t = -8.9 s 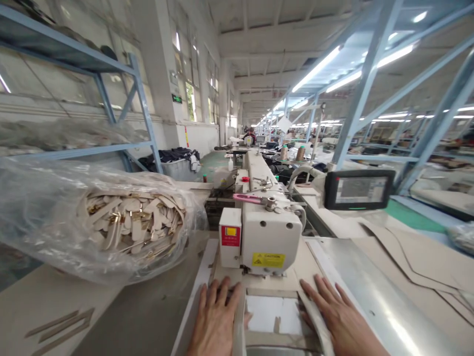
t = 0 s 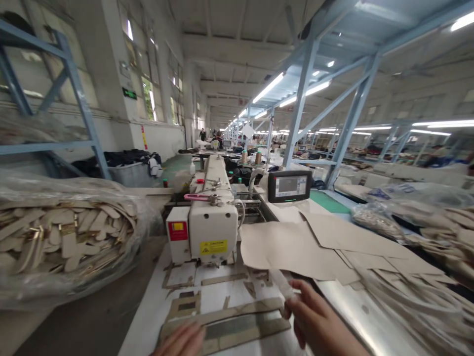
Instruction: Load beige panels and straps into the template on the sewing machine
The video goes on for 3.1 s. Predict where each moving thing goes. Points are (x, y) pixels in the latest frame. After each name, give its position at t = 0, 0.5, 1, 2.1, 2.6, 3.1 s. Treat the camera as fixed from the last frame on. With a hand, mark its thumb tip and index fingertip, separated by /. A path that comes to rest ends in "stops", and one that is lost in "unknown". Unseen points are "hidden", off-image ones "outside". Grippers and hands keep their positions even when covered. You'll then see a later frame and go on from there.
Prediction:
beige panel with handle strap: (289, 249) (287, 262) (249, 261) (246, 256) (239, 264) (245, 257)

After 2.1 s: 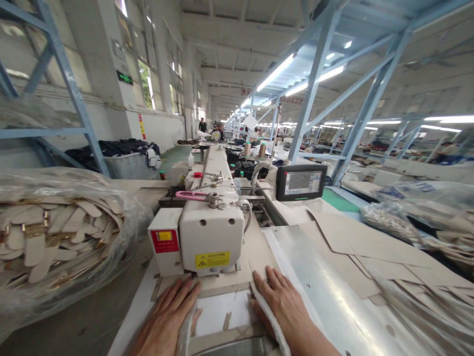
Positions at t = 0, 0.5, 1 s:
beige panel with handle strap: (248, 263) (240, 274) (247, 265)
left hand: (191, 316)/(198, 288) (190, 316)/(196, 290) (179, 322)/(187, 290)

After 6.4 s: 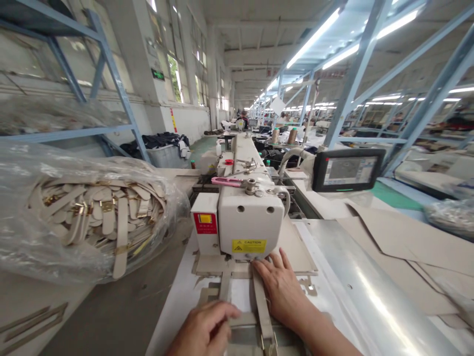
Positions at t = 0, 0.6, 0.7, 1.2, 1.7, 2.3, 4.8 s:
beige panel with handle strap: (418, 244) (418, 244) (418, 244) (418, 244) (418, 244) (418, 244) outside
beige strap with gold buckle: (263, 311) (261, 310) (260, 310) (256, 318) (249, 320) (250, 312) hidden
left hand: (230, 322)/(246, 316) (249, 289)/(263, 274) (249, 288)/(261, 272) (248, 296)/(260, 281) (239, 304)/(253, 282) (239, 303)/(251, 279) unknown
right hand: (266, 289)/(251, 265) (267, 280)/(253, 266) (266, 282)/(253, 266) (262, 290)/(251, 277) (255, 295)/(245, 279) (300, 285)/(285, 266) (392, 259)/(383, 251)

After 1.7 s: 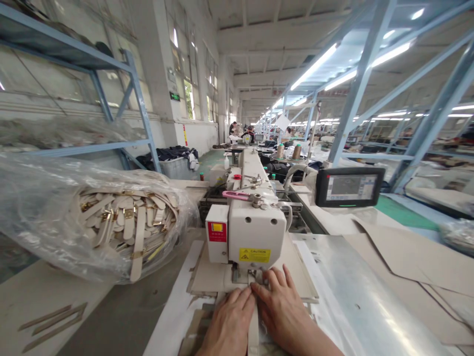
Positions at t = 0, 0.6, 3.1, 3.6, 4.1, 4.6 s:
beige panel with handle strap: (422, 257) (422, 257) outside (350, 294) (287, 281) (282, 263)
right hand: (260, 305)/(250, 289) (304, 299)/(290, 279) (400, 277)/(391, 269) unknown

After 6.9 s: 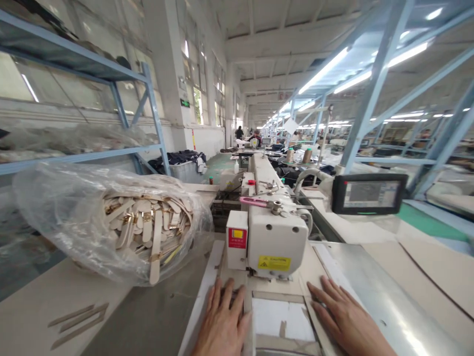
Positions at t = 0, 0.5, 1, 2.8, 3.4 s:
left hand: (241, 316)/(244, 290) (238, 315)/(252, 286) (230, 310)/(249, 287) (236, 313)/(240, 287) (236, 308)/(243, 287)

